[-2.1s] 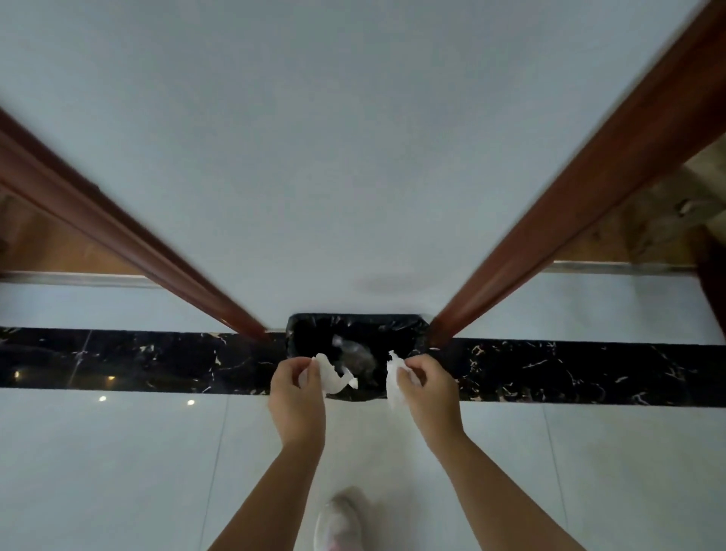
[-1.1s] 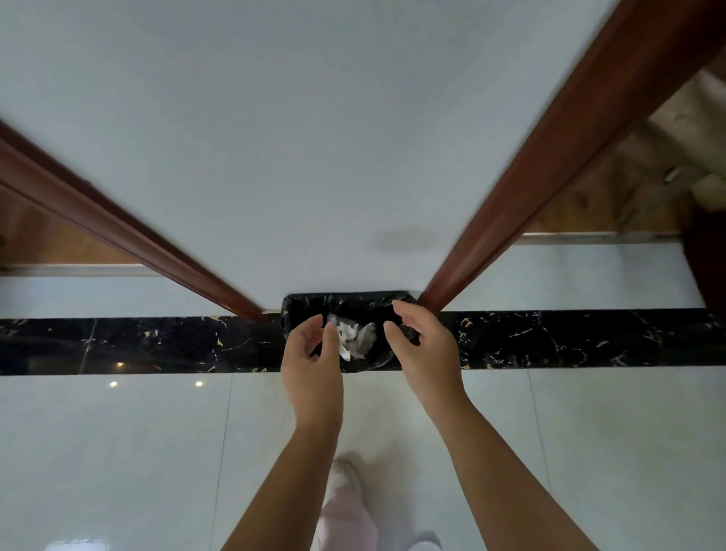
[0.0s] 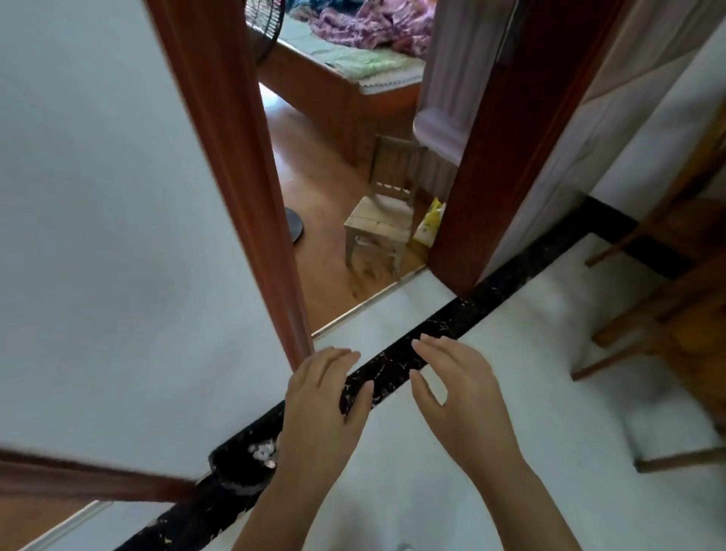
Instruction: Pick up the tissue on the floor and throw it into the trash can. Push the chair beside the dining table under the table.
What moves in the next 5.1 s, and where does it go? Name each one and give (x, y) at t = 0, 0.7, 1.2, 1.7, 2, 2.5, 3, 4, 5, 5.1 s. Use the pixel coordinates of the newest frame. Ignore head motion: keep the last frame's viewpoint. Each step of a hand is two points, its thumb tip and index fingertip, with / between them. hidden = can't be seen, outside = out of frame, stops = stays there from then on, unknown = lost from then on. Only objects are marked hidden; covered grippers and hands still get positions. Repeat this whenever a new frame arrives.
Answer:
wooden dining chair: (692, 335) (692, 335) (692, 335) (692, 335) (692, 335) (692, 335) outside outside outside outside
left hand: (369, 379)/(360, 355) (609, 466)/(596, 426) outside outside outside outside outside outside outside outside
right hand: (411, 373)/(413, 345) outside outside outside outside outside outside outside outside outside

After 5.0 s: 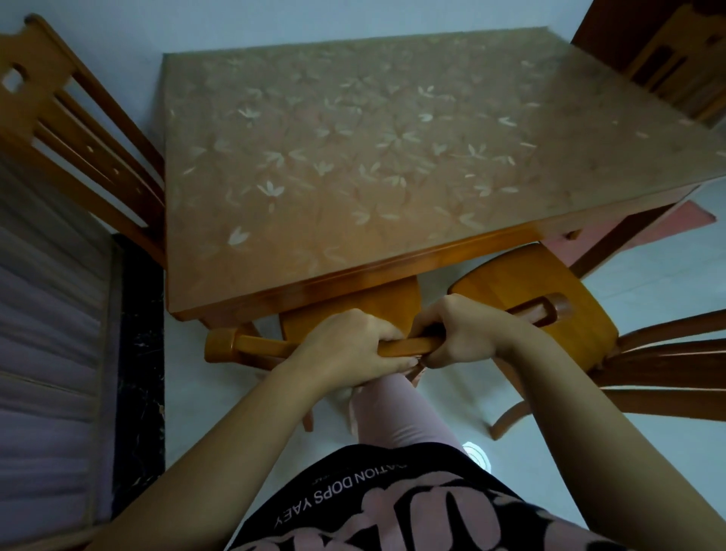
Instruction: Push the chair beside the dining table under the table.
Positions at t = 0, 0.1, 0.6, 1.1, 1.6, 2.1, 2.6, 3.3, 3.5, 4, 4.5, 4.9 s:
wooden dining chair: (391, 324) (396, 314) (410, 315) (423, 307) (430, 313) (428, 304) (421, 295) (421, 277) (422, 278) (433, 285) (423, 291) (408, 295)
left hand: (421, 356)/(412, 345) (427, 338)/(415, 334) (469, 312)/(448, 316) (526, 283)/(507, 280) (522, 289)/(501, 289) (516, 287)/(498, 286) (505, 278)/(487, 275) (488, 244)/(473, 242) (490, 242)/(474, 243) (503, 247)/(483, 248) (496, 253)/(479, 251) (494, 257)/(474, 256)
right hand: (421, 361)/(414, 350) (424, 349)/(420, 338) (463, 324)/(454, 315) (518, 296)/(512, 288) (513, 297)/(506, 292) (510, 298)/(506, 280) (497, 285)/(501, 274) (486, 253)/(496, 237) (487, 252)/(496, 235) (497, 258)/(495, 244) (494, 261)/(494, 254) (487, 265)/(494, 254)

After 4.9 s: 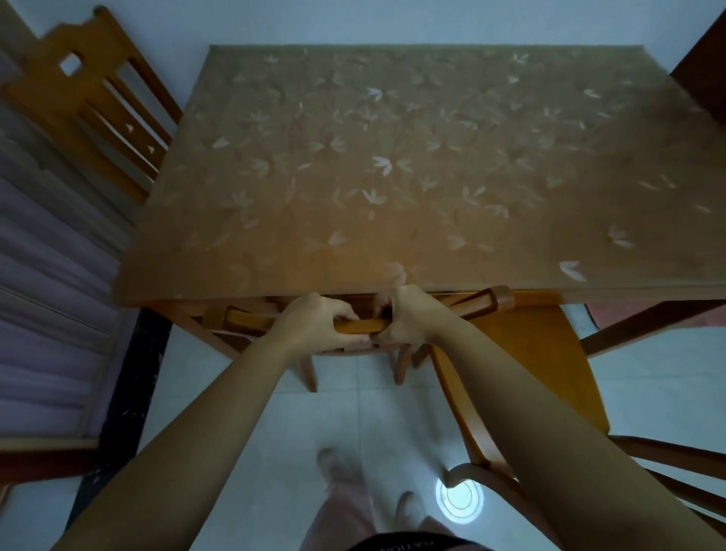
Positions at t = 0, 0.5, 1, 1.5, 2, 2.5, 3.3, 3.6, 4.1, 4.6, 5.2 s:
wooden dining chair: (358, 327) (354, 331) (355, 328) (345, 333) stops
wooden dining chair: (561, 409) (561, 409) (561, 409) (561, 409) (561, 409) (561, 409) (556, 417) (547, 420) (542, 429) (547, 418) (553, 377)
left hand: (370, 336)/(361, 326) (360, 339)/(353, 325) (359, 337)/(352, 321) (434, 425)/(415, 392) outside/(498, 534) outside outside outside outside outside outside
right hand: (371, 339)/(382, 330) (360, 342)/(372, 333) (366, 339)/(369, 327) (463, 395)/(458, 361) outside/(587, 535) outside outside outside outside outside outside

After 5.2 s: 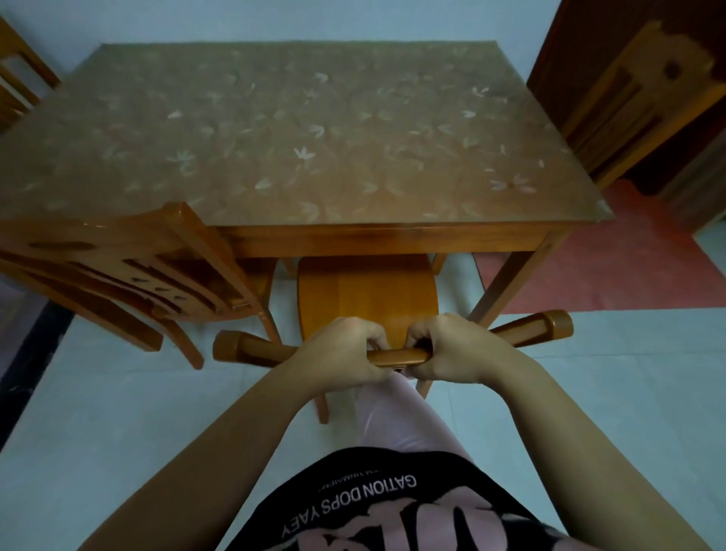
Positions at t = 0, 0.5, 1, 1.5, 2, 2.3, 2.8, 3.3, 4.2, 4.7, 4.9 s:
wooden dining chair: (383, 335) (391, 281) (390, 265) (386, 262) (386, 263) (388, 266) (390, 263) (395, 260) (390, 254) stops
left hand: (397, 369)/(393, 365) (394, 262)/(389, 255) (391, 233)/(387, 228) (390, 222)/(387, 218) (389, 229)/(387, 222) (392, 236)/(389, 229) (392, 233)/(389, 229) (398, 228)/(396, 225) (405, 251)/(407, 246) (482, 245)/(476, 229) (455, 230)/(438, 216)
right hand: (404, 370)/(411, 363) (399, 260)/(418, 256) (398, 234)/(414, 227) (397, 225)/(407, 225) (398, 229)/(409, 224) (396, 237)/(406, 233) (400, 233)/(411, 224) (405, 229)/(414, 222) (427, 246)/(426, 234) (529, 229)/(520, 214) (493, 216)/(487, 203)

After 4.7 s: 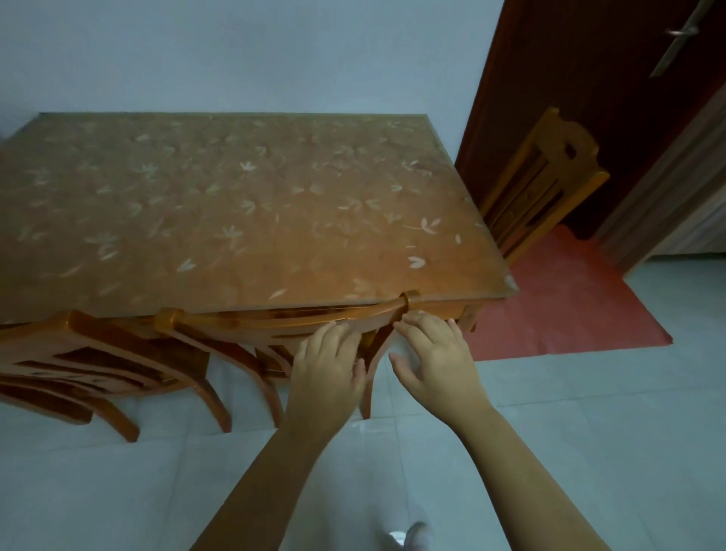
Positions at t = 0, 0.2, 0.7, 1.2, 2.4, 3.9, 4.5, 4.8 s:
wooden dining chair: (301, 339) (301, 339) (314, 338) (290, 342) (273, 341) (661, 23) stops
left hand: (358, 362)/(355, 343) (338, 342)/(327, 325) (309, 322)/(311, 310) (278, 329)/(286, 310) (246, 325)/(246, 322) (642, 297)/(629, 291) (641, 186)/(626, 186) (646, 148)/(628, 147)
right hand: (395, 351)/(395, 328) (370, 332)/(371, 312) (302, 328)/(319, 322) (268, 327)/(292, 329) (240, 322)/(268, 325) (675, 302)/(678, 295) (666, 188)/(663, 185) (674, 156)/(667, 154)

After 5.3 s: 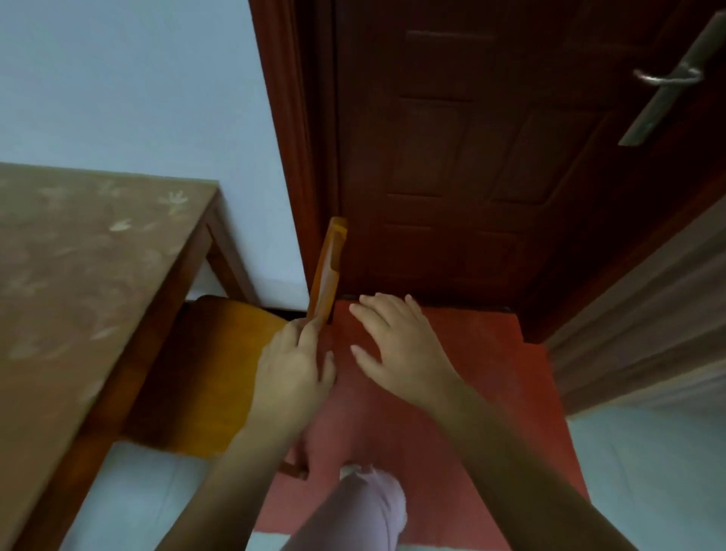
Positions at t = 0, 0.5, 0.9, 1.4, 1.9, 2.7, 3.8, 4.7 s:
wooden dining chair: (261, 364) (276, 352) (274, 356) (275, 353) (276, 355) (239, 312) (203, 288) (204, 284)
left hand: (332, 351)/(319, 324) (328, 322)/(314, 304) (321, 322)/(309, 335) (320, 321)/(308, 337) (320, 325)/(310, 333) (263, 257)/(255, 275) (191, 226)/(184, 242) (191, 228)/(186, 242)
right hand: (354, 347)/(354, 309) (337, 306)/(320, 284) (333, 311)/(325, 300) (325, 317)/(318, 316) (330, 319)/(319, 318) (263, 261)/(257, 261) (195, 232)/(194, 231) (195, 232)/(196, 230)

